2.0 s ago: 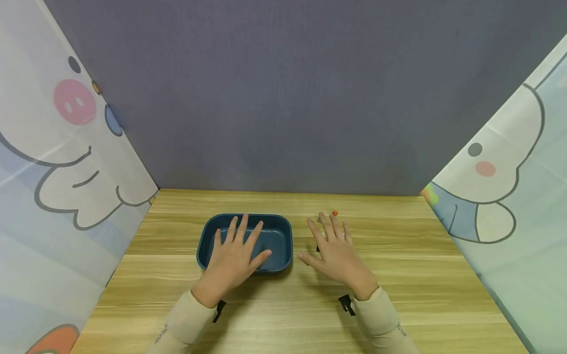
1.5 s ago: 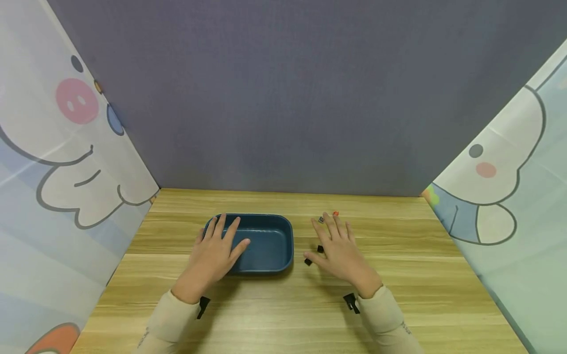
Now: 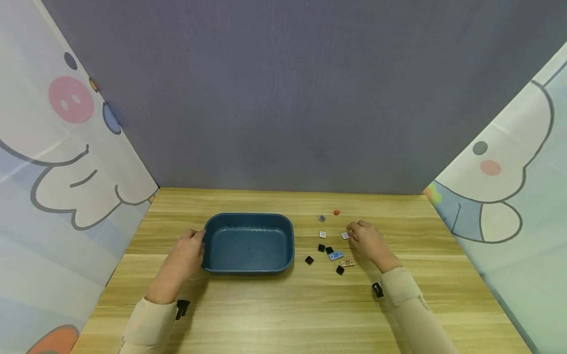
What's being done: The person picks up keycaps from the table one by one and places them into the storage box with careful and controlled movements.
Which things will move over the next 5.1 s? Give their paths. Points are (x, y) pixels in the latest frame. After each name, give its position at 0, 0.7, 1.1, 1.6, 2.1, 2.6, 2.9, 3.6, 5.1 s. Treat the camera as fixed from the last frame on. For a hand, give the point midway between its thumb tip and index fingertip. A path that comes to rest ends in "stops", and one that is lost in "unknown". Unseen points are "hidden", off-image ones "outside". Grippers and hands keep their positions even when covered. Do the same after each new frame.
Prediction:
white square keycap: (345, 235) (344, 235) (345, 234) (334, 229) (310, 222) (274, 224) (254, 226) (253, 241) (253, 241)
right hand: (351, 237) (347, 240) (348, 239) (336, 234) (309, 227) (272, 229) (251, 231) (246, 231) (310, 218)

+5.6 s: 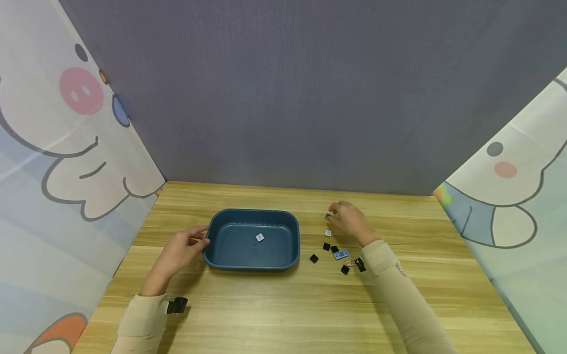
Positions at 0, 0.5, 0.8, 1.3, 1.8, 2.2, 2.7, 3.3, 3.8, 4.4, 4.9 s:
blue-gray keycap: (328, 215) (328, 215) (328, 216) (328, 216) (326, 216) (326, 216) (315, 211) (292, 211) (279, 215) (280, 250) (280, 250)
right hand: (329, 218) (333, 222) (332, 222) (332, 220) (331, 218) (330, 218) (317, 215) (294, 214) (280, 220) (281, 220) (286, 218)

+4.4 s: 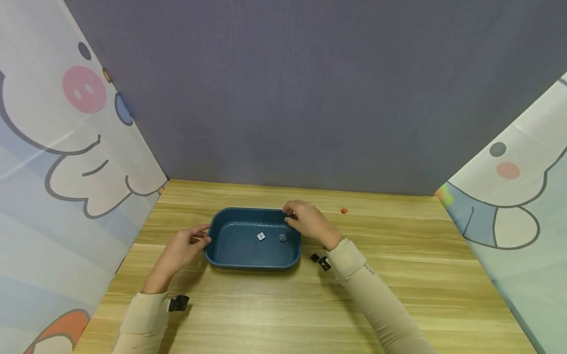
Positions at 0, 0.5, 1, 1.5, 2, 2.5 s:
right hand: (282, 219) (286, 217) (298, 213) (325, 206) (348, 207) (349, 213)

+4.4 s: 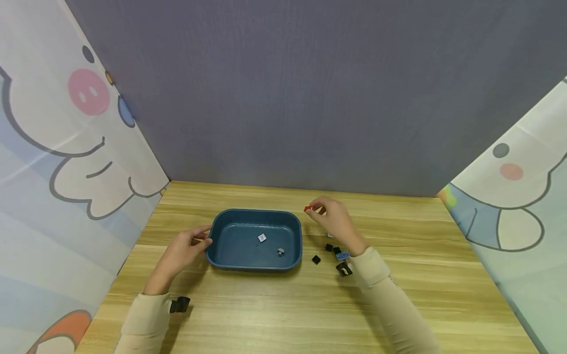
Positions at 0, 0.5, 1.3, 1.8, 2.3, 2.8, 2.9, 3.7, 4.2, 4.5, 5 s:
small red keycap: (307, 208) (281, 220) (277, 230) stops
white square keycap: (330, 235) (330, 235) (330, 235) (330, 235) (330, 235) (330, 235) (330, 235) (330, 234) (325, 230) (318, 226) (295, 221)
right hand: (307, 212) (280, 226) (271, 228) (277, 228) (305, 228) (331, 234) (333, 234) (333, 238) (328, 234) (321, 230) (297, 226)

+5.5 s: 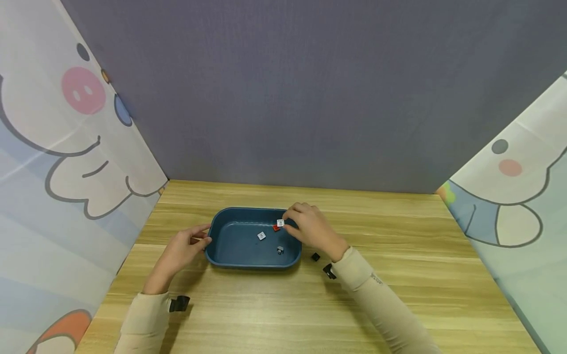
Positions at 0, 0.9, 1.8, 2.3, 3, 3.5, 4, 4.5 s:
white square keycap: (280, 223) (286, 235) stops
black square keycap: (328, 245) (328, 245) (328, 245) (328, 245) (328, 245) (327, 243) (323, 235) (301, 226)
right hand: (281, 227) (286, 228) (321, 235) (329, 243) (331, 251) (330, 250) (326, 240) (303, 231)

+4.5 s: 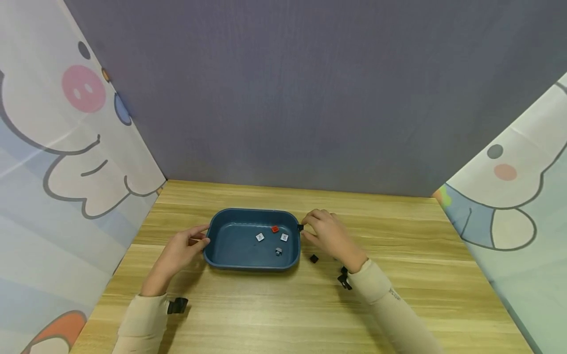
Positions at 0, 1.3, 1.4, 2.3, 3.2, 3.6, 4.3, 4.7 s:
black square keycap: (300, 227) (275, 228) (275, 227) (288, 248) stops
right hand: (301, 233) (274, 232) (274, 231) (294, 233) (338, 241) (355, 252) (360, 266) (359, 266)

